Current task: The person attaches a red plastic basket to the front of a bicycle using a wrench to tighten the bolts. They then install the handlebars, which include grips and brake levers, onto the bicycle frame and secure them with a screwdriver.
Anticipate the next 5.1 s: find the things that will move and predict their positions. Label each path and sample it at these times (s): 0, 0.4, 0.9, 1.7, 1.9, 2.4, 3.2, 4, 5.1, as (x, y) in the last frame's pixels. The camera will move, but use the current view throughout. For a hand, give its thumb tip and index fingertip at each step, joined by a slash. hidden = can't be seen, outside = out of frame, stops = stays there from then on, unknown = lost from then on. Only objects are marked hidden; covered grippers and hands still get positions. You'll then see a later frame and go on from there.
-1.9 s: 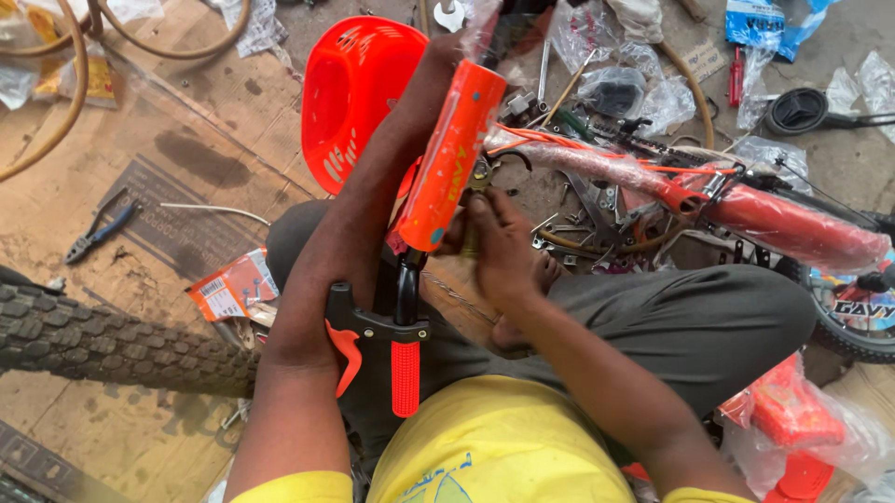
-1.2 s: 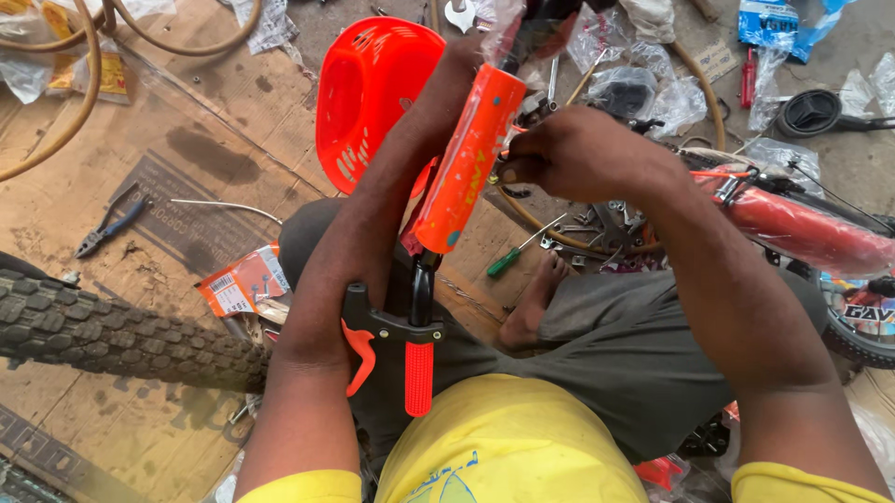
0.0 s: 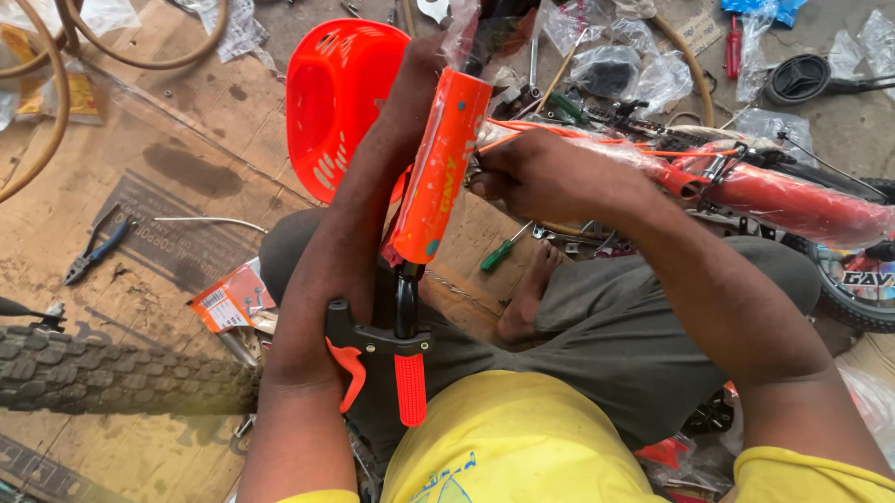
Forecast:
orange-red child's bicycle with basket: (510, 137) (507, 136) (505, 126) (504, 142) (495, 141) (490, 151) (492, 141) (501, 144) (498, 135)
brass-coloured wrench: (478, 168) (477, 175) (471, 166) (473, 176) (468, 175) (456, 188) (461, 193) (479, 193) (468, 172)
left hand: (481, 74)/(475, 73) (490, 78)/(491, 58) (478, 86)/(471, 78) (479, 81)/(467, 71) (471, 79)/(463, 73) (475, 87)/(461, 68) (468, 81)/(458, 68) (464, 64)/(450, 62) (469, 70)/(462, 39)
right hand: (482, 187)/(484, 183) (483, 181)/(492, 200) (482, 180)/(495, 187) (486, 190)/(492, 196) (485, 183)/(489, 187) (451, 206)/(435, 211) (469, 206)/(458, 209) (482, 197)/(473, 205) (476, 190)/(483, 205)

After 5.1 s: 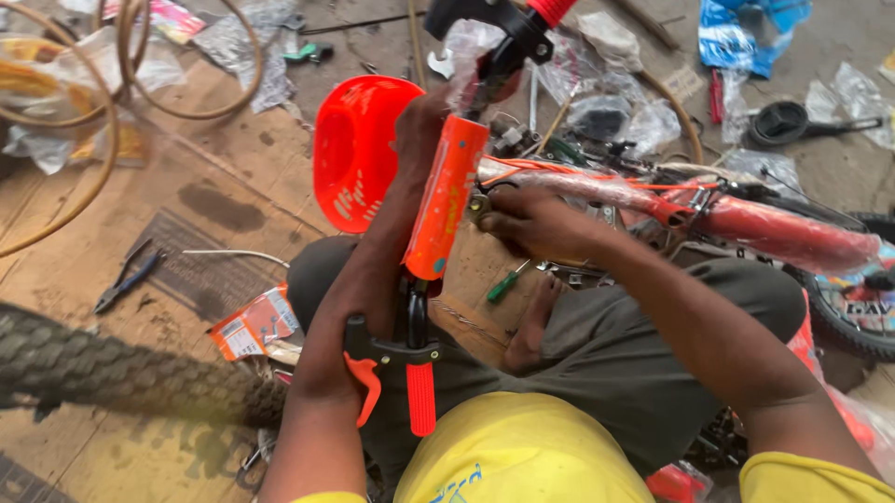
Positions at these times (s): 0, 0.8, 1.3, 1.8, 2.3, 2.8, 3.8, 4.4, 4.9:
orange-red child's bicycle with basket: (506, 173) (512, 173) (513, 177) (516, 174) (504, 178) (517, 178) (545, 185) (509, 173) (508, 176)
brass-coloured wrench: (480, 205) (499, 227) (488, 218) (484, 228) (478, 207) (478, 222) hidden (501, 223) (483, 215)
left hand: (480, 118)/(474, 91) (482, 114)/(468, 111) (486, 126)/(483, 99) (494, 120)/(486, 90) (475, 114)/(467, 85) (494, 130)/(480, 91) (502, 124)/(489, 97) (459, 108)/(446, 87) (473, 108)/(464, 94)
right hand: (487, 222)/(493, 236) (506, 249)/(500, 251) (504, 223)/(505, 226) (467, 236)/(463, 236) (487, 221)/(493, 235) (481, 227)/(469, 238) (459, 289)/(450, 280) (521, 229)/(519, 246) (482, 253)/(483, 262)

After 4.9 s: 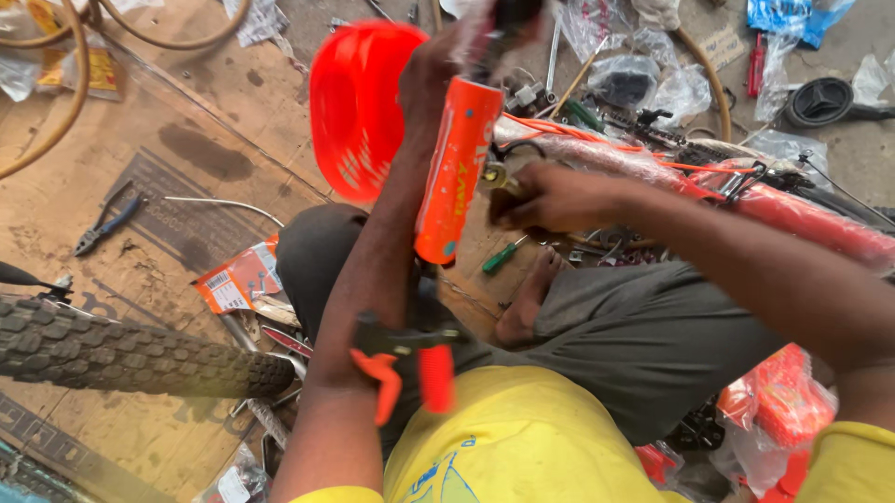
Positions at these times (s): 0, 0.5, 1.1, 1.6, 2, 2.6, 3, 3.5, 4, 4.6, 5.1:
orange-red child's bicycle with basket: (534, 138) (546, 123) (560, 104) (550, 109) (541, 121) (538, 129) (542, 134) (536, 136) (546, 141) (543, 137) (547, 144)
brass-coloured wrench: (502, 180) hidden hidden hidden hidden hidden (545, 221) (525, 169) (516, 183) (492, 187) (512, 177)
small steel socket spanner: hidden hidden (449, 244) (465, 264) stops
left hand: (503, 54)/(494, 35) (510, 59)/(500, 37) (506, 74)/(497, 41) (503, 72)/(494, 37) (500, 63)/(490, 26) (506, 59)/(493, 15) (504, 54)/(503, 20) (506, 43)/(507, 25) (521, 90)/(511, 40) (511, 77)/(493, 20) (521, 72)/(510, 21)
right hand: (498, 224)/(496, 233) (449, 249)/(439, 246) (458, 255)/(452, 237) (573, 215)/(573, 213) (563, 221)/(563, 213) (551, 204)/(554, 198) (575, 219)/(562, 203) (572, 181)/(565, 173) (518, 220)/(506, 231) (490, 201)/(479, 190) (524, 194)/(532, 208)

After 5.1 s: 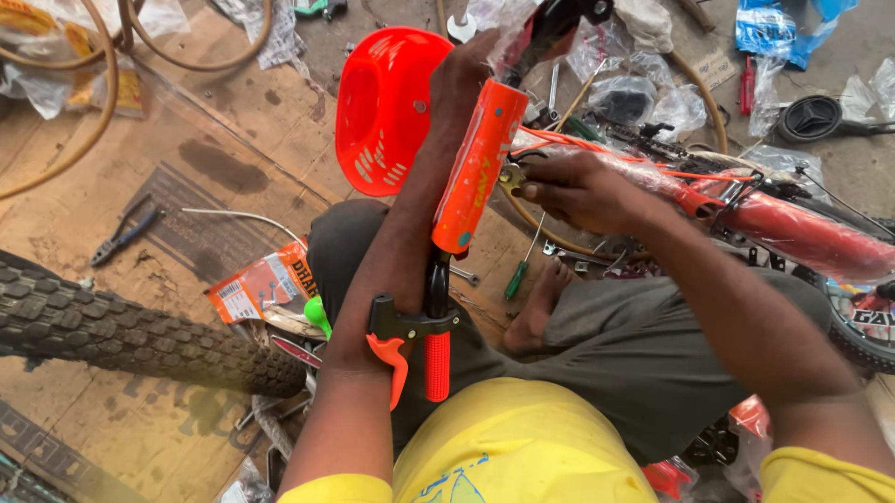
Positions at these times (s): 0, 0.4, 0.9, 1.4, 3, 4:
orange-red child's bicycle with basket: (545, 147) (554, 135) (548, 131) (604, 142) (643, 108) (622, 129)
brass-coloured wrench: (513, 177) (516, 183) (502, 180) (528, 117) hidden hidden
left hand: (520, 80)/(510, 34) (527, 73)/(517, 43) (519, 71)/(508, 37) (532, 2)/outside (539, 120)/(522, 81) (490, 116)/(481, 100)
right hand: (525, 193)/(532, 207) (505, 215)/(498, 221) (476, 202)/(478, 195) (509, 122)/(529, 83) (563, 6)/(569, 2) (521, 68)/(545, 44)

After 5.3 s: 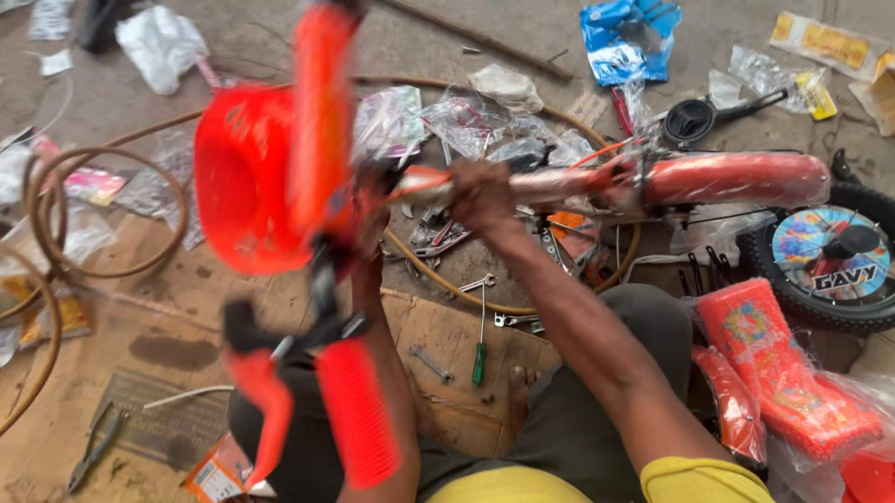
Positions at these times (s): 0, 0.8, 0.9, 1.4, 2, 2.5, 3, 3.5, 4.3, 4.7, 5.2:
orange-red child's bicycle with basket: (447, 186) (677, 130) (633, 125) (593, 112) (526, 139) (471, 163) (468, 150) (465, 170) (486, 170) (494, 209) (496, 193)
left hand: (384, 219)/(365, 206) (492, 193)/(466, 190) (518, 229)/(508, 205) (608, 236)/(586, 216) (596, 267)/(578, 266) (503, 221)/(516, 222) (494, 197)/(459, 147) (490, 200)/(467, 186) (460, 201)/(462, 192) (471, 160)/(475, 165) (483, 176)/(472, 157)
right hand: (453, 185)/(453, 184) (650, 126)/(668, 88) (645, 120)/(660, 83) (558, 140)/(554, 113) (520, 160)/(506, 146) (466, 159)/(459, 153) (443, 170)/(434, 147) (528, 152)/(525, 149) (590, 140)/(582, 139) (612, 156)/(602, 158) (595, 157)/(585, 163)

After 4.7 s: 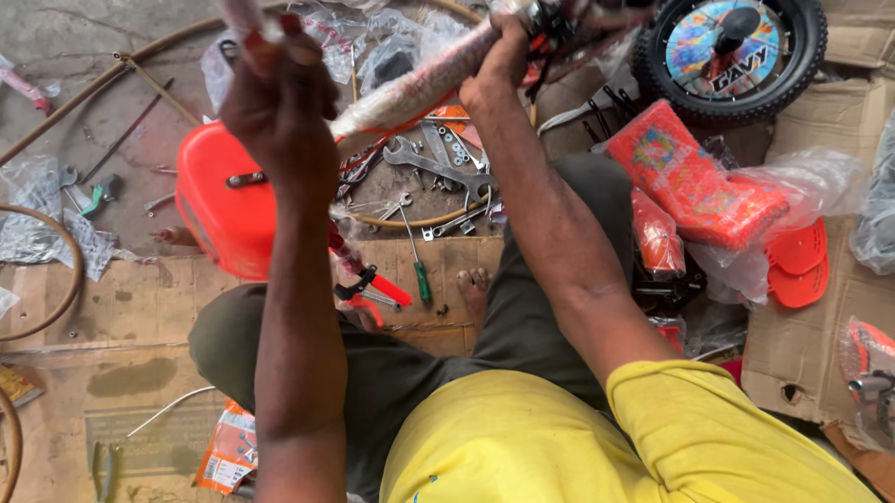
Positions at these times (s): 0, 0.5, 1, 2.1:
orange-red child's bicycle with basket: (385, 109) (379, 90) (400, 87) (289, 159)
left hand: (296, 49)/(309, 55) (321, 66)/(305, 48) (238, 71)/(239, 75) (388, 155)/(377, 132)
right hand: (500, 13)/(493, 18) (482, 19)/(477, 30) (385, 139)/(379, 129) (461, 114)/(465, 106)

